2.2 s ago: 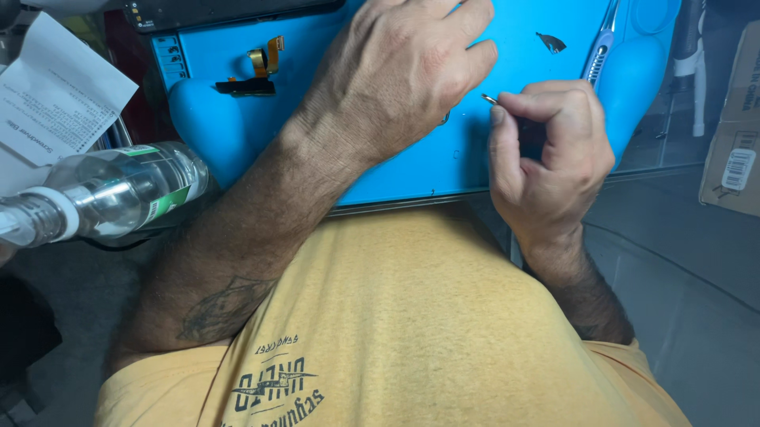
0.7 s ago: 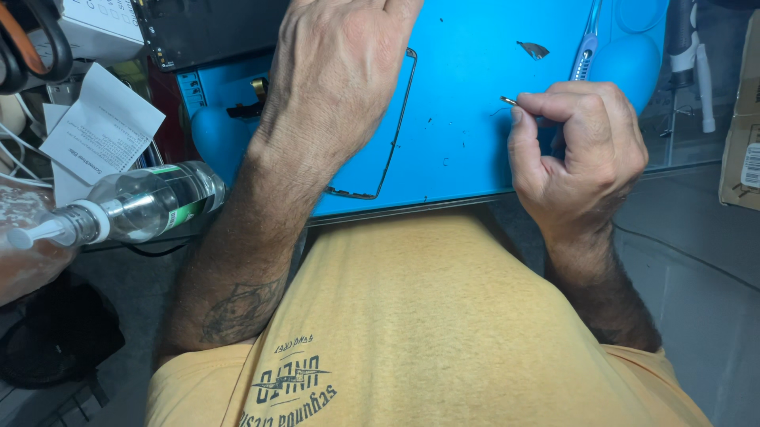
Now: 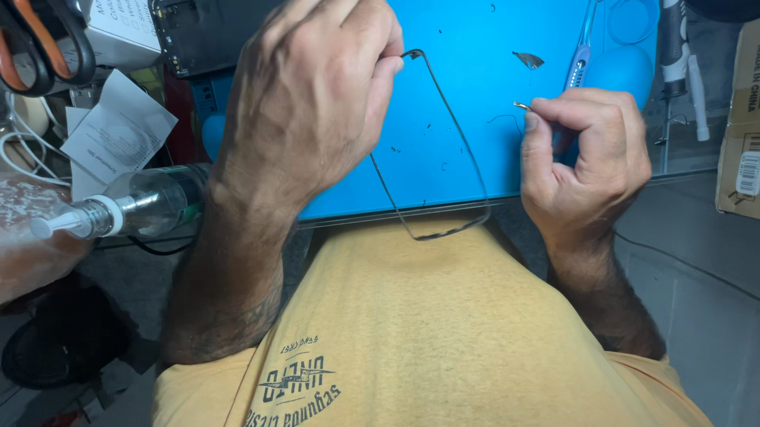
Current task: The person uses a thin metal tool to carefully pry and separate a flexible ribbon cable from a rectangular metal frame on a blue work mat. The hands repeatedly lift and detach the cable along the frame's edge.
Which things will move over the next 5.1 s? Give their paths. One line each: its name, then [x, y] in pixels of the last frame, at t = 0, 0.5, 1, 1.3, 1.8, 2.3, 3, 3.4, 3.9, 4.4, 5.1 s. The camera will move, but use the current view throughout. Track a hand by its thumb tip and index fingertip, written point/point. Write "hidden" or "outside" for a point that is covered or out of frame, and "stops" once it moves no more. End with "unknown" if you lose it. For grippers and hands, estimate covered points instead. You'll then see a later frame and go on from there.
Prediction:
thin black rectangular frame: [425, 145] [427, 125] [448, 131] [458, 135] [469, 134] [466, 133] [465, 137] [466, 135] [465, 137] [463, 138] [452, 134]
small thin metal blade tool: [524, 107] [512, 105] [494, 89] [487, 93] [485, 93] [480, 88] [484, 94] [484, 93] [482, 95] [483, 94] [476, 92]
left hand: [401, 49]/[384, 57] [364, 96]/[334, 84] [450, 104]/[426, 103] [469, 153]/[437, 112] [474, 172]/[439, 106] [472, 163]/[442, 103] [473, 156]/[443, 109] [475, 156]/[448, 105] [472, 154]/[445, 109] [472, 154]/[447, 108] [431, 97]/[433, 111]
right hand: [537, 102]/[542, 106] [525, 102]/[532, 106] [508, 83]/[510, 87] [500, 85]/[503, 90] [504, 86]/[499, 91] [503, 87]/[497, 88] [509, 86]/[505, 95] [508, 89]/[499, 96] [505, 89]/[498, 94] [507, 92]/[498, 95] [503, 89]/[491, 95]

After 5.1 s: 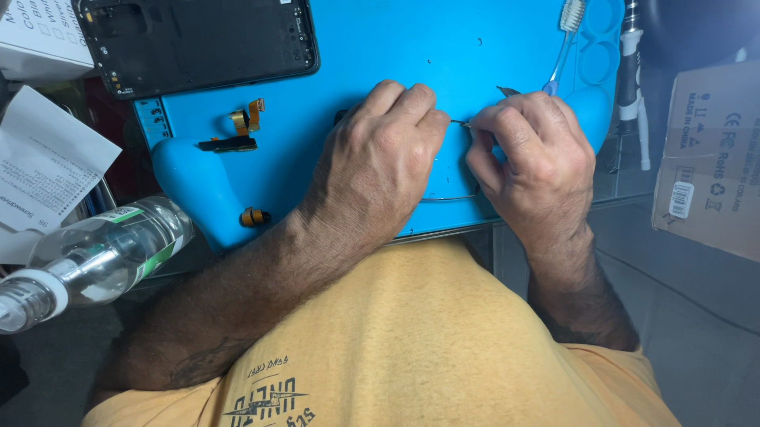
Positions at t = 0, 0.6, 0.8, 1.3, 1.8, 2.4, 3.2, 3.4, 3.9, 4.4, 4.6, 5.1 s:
thin black rectangular frame: [437, 159] [438, 158] [440, 159] [436, 159] [412, 157] [409, 157] [428, 160] [426, 160] [429, 160] [413, 157] [415, 168] [413, 170]
small thin metal blade tool: [467, 123] [464, 122] [460, 122] [468, 106] [473, 155] [476, 154] [478, 153] [478, 152] [477, 152] [477, 154] [474, 158] [473, 159]
left hand: [424, 128]/[427, 142] [420, 134]/[428, 144] [422, 135]/[428, 145] [445, 133]/[431, 139] [436, 114]/[440, 140] [442, 119]/[449, 128] [448, 112]/[445, 110] [446, 106]/[445, 100] [433, 118]/[431, 134] [441, 121]/[449, 124] [446, 129]/[450, 129] [440, 133]/[446, 130]
right hand: [492, 122]/[484, 129] [484, 117]/[480, 125] [481, 118]/[479, 124] [486, 100]/[484, 105] [489, 147]/[488, 151] [491, 150]/[490, 153] [493, 151]/[494, 155] [492, 150]/[492, 152] [490, 148]/[491, 153] [492, 150]/[492, 155] stops

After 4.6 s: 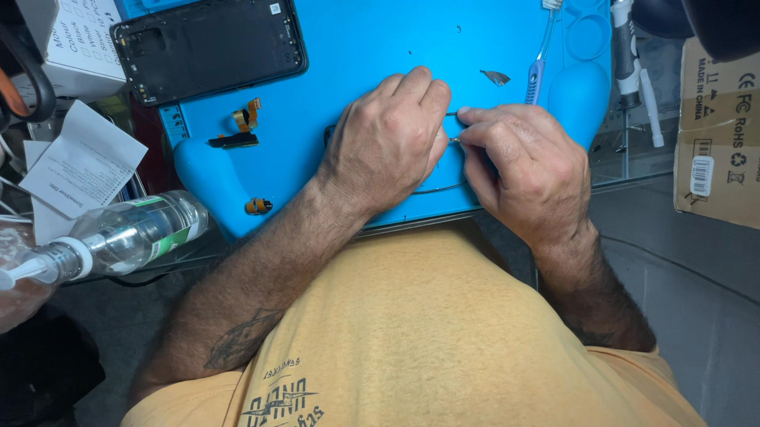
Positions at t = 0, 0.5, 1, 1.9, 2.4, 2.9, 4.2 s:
thin black rectangular frame: [401, 154] [399, 155] [418, 154] [417, 155] [405, 156] [416, 155] [400, 169]
small thin metal blade tool: [455, 140] [454, 141] [454, 141] [453, 141] [452, 142] [454, 141] [454, 108]
left hand: [432, 116]/[433, 115] [424, 119]/[427, 114] [420, 99]/[422, 101] [421, 103]/[418, 134] [427, 116]/[431, 115] [422, 91]/[422, 94] [373, 117]/[369, 144]
right hand: [469, 133]/[469, 136] [469, 134]/[467, 137] [470, 133]/[467, 139] [472, 134]/[468, 140] [465, 135]/[467, 139] [470, 134]/[468, 140] [469, 101]/[466, 95]

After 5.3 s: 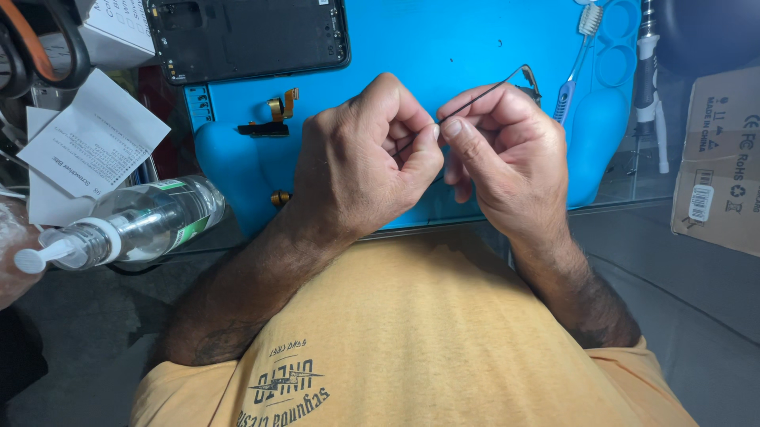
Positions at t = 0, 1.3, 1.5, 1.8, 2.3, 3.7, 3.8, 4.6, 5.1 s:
thin black rectangular frame: [457, 133] [451, 134] [449, 139] [458, 138] [466, 147] [436, 166] [434, 163] [424, 153] [423, 156]
left hand: [427, 129]/[412, 134] [426, 128]/[413, 132] [426, 128]/[417, 133] [433, 130]/[429, 140] [426, 128]/[426, 139] [406, 134]/[408, 139] [406, 134]/[406, 136] [432, 119]/[409, 128] [425, 107]/[399, 123]
right hand: [448, 119]/[447, 119] [456, 123]/[463, 138] [463, 127]/[466, 137] [481, 122]/[478, 135] [513, 125]/[512, 139] [498, 82]/[508, 87] [515, 79]/[503, 78] [489, 104]/[502, 111] [498, 105]/[505, 116]

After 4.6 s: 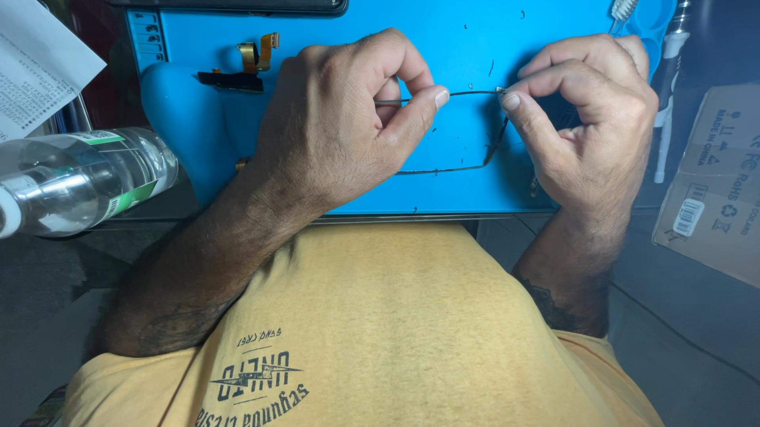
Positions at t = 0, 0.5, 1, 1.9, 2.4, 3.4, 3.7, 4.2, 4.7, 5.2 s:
thin black rectangular frame: [425, 133] [424, 137] [422, 141] [434, 135] [418, 130] [416, 117] [417, 117] [424, 111] stops
purple toothbrush: [616, 26] [616, 26] [616, 26] [616, 26] [616, 26] [555, 92] [564, 84] stops
left hand: [442, 95]/[414, 102] [436, 78]/[402, 94] [435, 80]/[399, 98] [429, 162]/[435, 165] [411, 152]/[415, 163] [431, 165]/[421, 159] [430, 139]/[409, 179] [429, 160]/[431, 168] [419, 154]/[424, 163] [430, 150]/[418, 164]
right hand: [506, 85]/[517, 95] [517, 88]/[520, 101] [516, 88]/[519, 108] [500, 184]/[505, 206] [475, 180]/[485, 169] [450, 169]/[460, 166] [453, 172]/[463, 169] [458, 170]/[455, 169] stops

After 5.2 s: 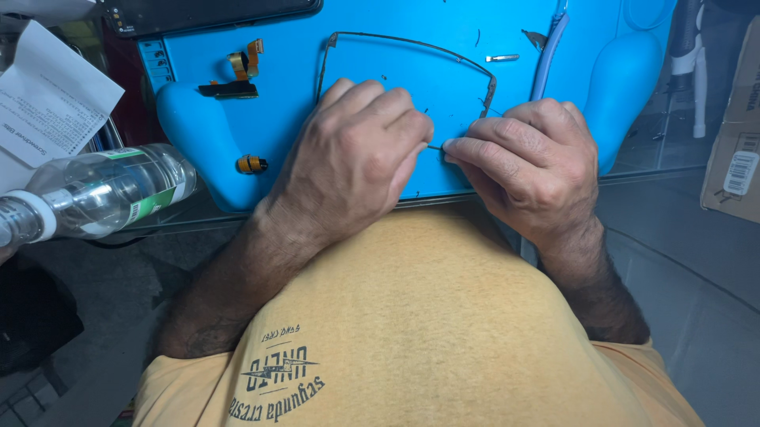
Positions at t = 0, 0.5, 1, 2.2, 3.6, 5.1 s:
thin black rectangular frame: [405, 90] [406, 84] [406, 85] [405, 86] [394, 101] [393, 99]
left hand: [422, 129]/[410, 144] [415, 134]/[416, 138] [409, 137]/[415, 136] [390, 124]/[390, 127] [417, 131]/[396, 150] [414, 129]/[399, 149]
right hand: [451, 143]/[451, 144] [451, 143]/[451, 145] [453, 146]/[451, 145] [451, 145]/[450, 144] [427, 135]/[431, 136] [444, 124]/[438, 134]

